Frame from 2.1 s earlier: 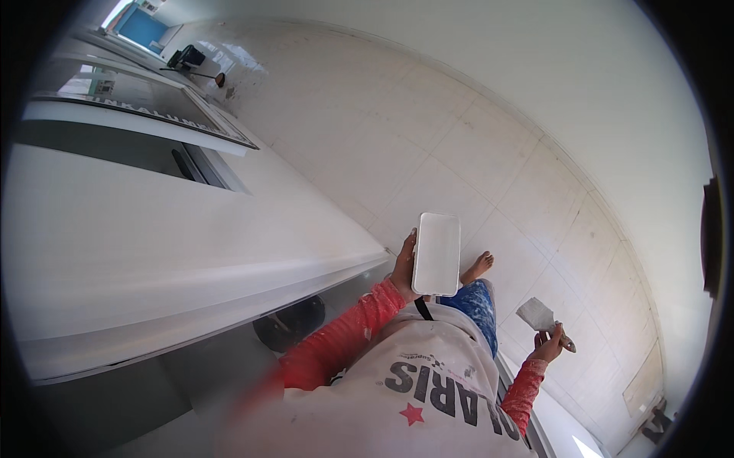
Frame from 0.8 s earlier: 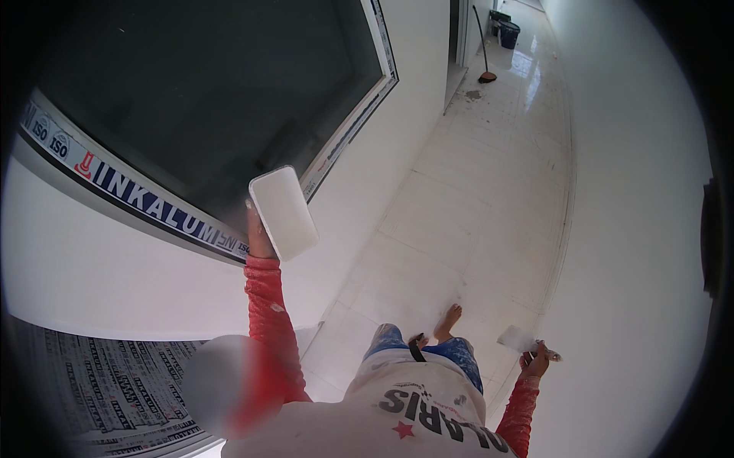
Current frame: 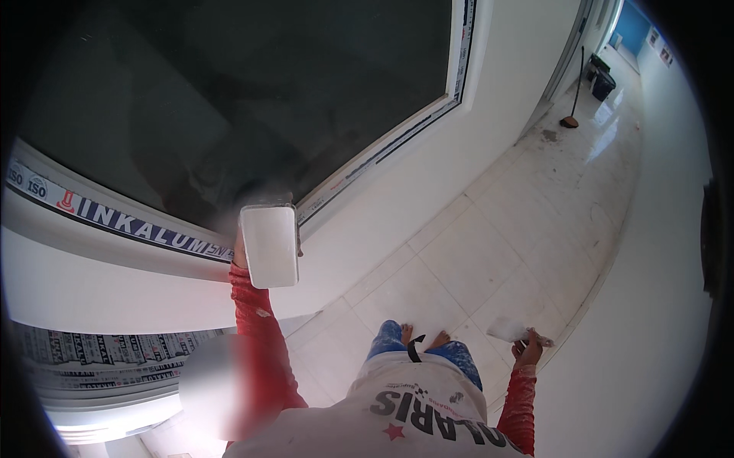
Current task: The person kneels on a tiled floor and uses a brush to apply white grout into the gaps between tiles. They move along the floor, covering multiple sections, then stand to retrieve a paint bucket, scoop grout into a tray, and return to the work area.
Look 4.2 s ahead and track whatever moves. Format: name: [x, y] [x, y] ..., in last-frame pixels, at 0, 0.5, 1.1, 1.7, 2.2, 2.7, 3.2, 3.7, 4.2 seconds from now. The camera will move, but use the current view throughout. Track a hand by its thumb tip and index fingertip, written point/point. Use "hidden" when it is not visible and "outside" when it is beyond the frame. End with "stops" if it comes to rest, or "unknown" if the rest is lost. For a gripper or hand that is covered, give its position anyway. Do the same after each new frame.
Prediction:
small white rectangular plastic tray: [271, 245] [267, 247] [488, 184] [568, 111] [593, 93] [618, 82] [625, 77] [615, 66] [609, 61]
wide paint brush: [518, 333] [534, 298] [587, 176] [622, 218] [633, 147] [652, 163] [666, 150] [645, 88] [632, 83]
dark glass window sash with taped frame: [241, 103] [284, 91] [335, 76] hidden hidden hidden hidden hidden hidden
left hand: [242, 215]/[285, 199] [245, 225]/[274, 208] [471, 168]/[490, 167] [559, 92]/[571, 108] [588, 81]/[596, 91] [612, 72]/[619, 80] [620, 69]/[624, 74] [609, 60]/[613, 63] [604, 58]/[605, 58]
right hand: [534, 329]/[530, 330] [545, 292]/[540, 295] [597, 173]/[593, 177] [629, 219]/[624, 222] [640, 151]/[637, 152] [659, 165]/[655, 167] [670, 147]/[667, 152] [643, 86]/[644, 87] [629, 81]/[629, 81]

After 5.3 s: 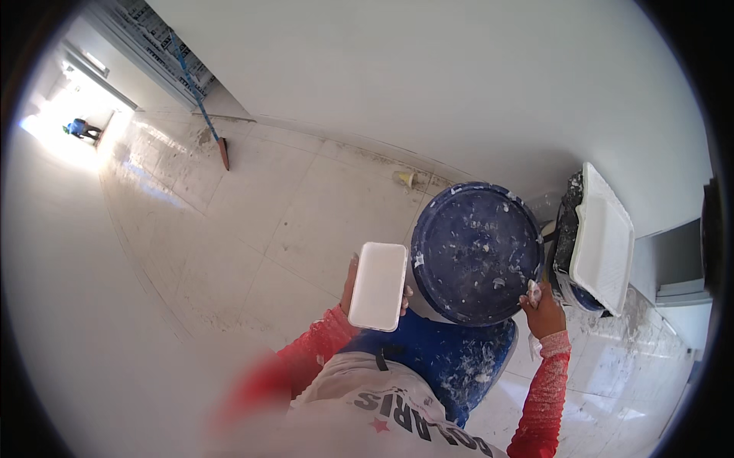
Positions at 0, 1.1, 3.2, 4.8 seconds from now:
small white rectangular plastic tray: [378, 286] [397, 273] [408, 383] [343, 277]
wide paint brush: [534, 309] [527, 297] hidden [630, 250]
round dark blue bucket lid: [477, 253] [479, 241] [561, 297] [597, 228]
left hand: [353, 254]/[404, 265] [368, 235]/[421, 249] [405, 341]/[452, 360] [309, 257]/[347, 246]
right hand: [523, 299]/[539, 285] [521, 288]/[543, 267] [546, 304]/[546, 292] [620, 251]/[617, 244]

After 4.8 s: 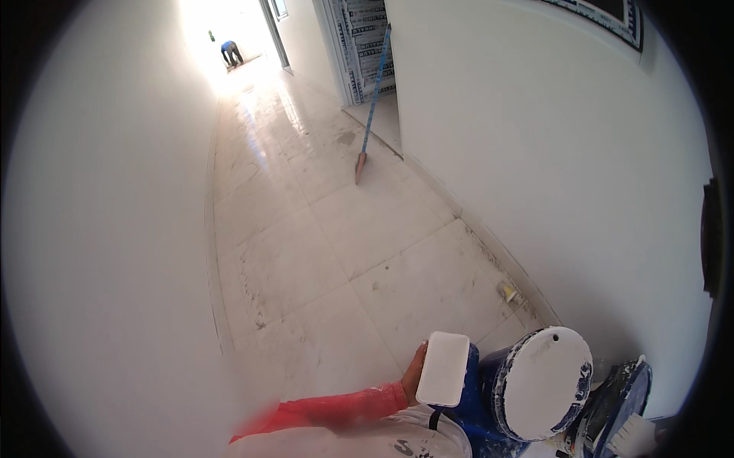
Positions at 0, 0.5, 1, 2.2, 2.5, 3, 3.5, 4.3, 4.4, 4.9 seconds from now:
small white rectangular plastic tray: [443, 370] [401, 335] [434, 333] [509, 366] [517, 360] stops
wide paint brush: [640, 434] [559, 387] [515, 377] [570, 412] [561, 395] [541, 385] [560, 409] [543, 382] [545, 386] [539, 375]
left hand: [425, 338]/[460, 346] [389, 315]/[421, 318] [422, 310]/[446, 318] [513, 342]/[510, 334] [525, 339]/[518, 322] stops
right hand: [635, 433]/[634, 428] [561, 390]/[562, 385] [514, 381]/[515, 376] [586, 427]/[580, 422] [579, 407]/[577, 401] [557, 392]/[554, 388] [571, 415]/[571, 411] [555, 386]/[558, 381] [556, 392]/[560, 388] [534, 377]/[537, 373]

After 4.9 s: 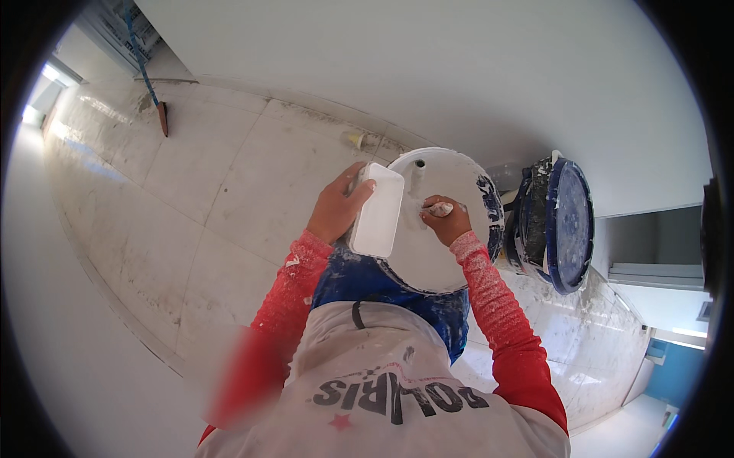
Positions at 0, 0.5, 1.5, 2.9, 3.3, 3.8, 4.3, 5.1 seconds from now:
wide paint brush: [431, 211] [452, 213] [441, 222] [437, 227] [458, 222] [423, 211] [474, 212] [463, 227]
right hand: [425, 216]/[426, 209] [444, 218]/[447, 208] [453, 221]/[457, 215] [454, 235]/[458, 219] [458, 231]/[460, 215] [418, 220]/[416, 211] [497, 212]/[491, 209] [484, 224]/[480, 219]

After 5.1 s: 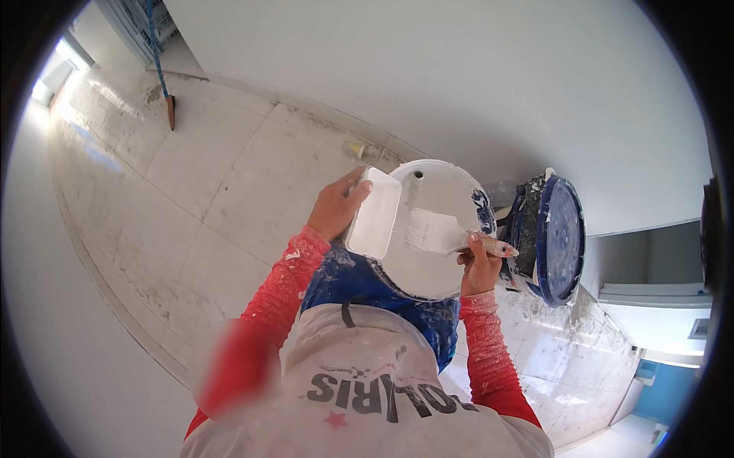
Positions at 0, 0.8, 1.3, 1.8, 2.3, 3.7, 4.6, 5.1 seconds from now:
wide paint brush: [456, 237] [420, 223] [440, 236] [427, 222] [444, 223] [479, 243] [427, 230] [436, 242]
right hand: [477, 235]/[474, 230] [432, 232]/[436, 220] [458, 240]/[460, 231] [425, 227]/[425, 217] [446, 228]/[445, 219] [490, 248]/[489, 241] [445, 232]/[444, 224] [453, 243]/[454, 236]

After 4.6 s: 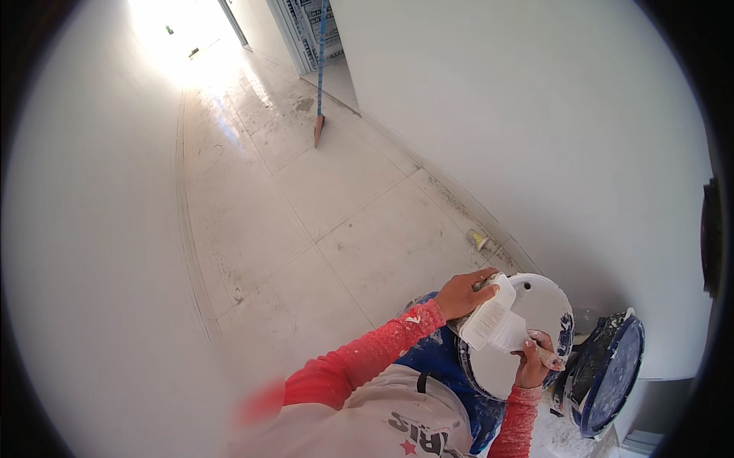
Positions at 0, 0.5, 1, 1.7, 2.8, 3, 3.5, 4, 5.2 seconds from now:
wide paint brush: [516, 337] [519, 349] [509, 325] [550, 349] [551, 358] [551, 348] [520, 339] [498, 354] [502, 363]
right hand: [530, 343]/[531, 335] [532, 355]/[534, 349] [503, 330]/[508, 320] [563, 352]/[563, 344] [559, 362]/[563, 356] [556, 367]/[565, 358] [529, 352]/[537, 347] [496, 378]/[502, 373] [513, 378]/[513, 370]

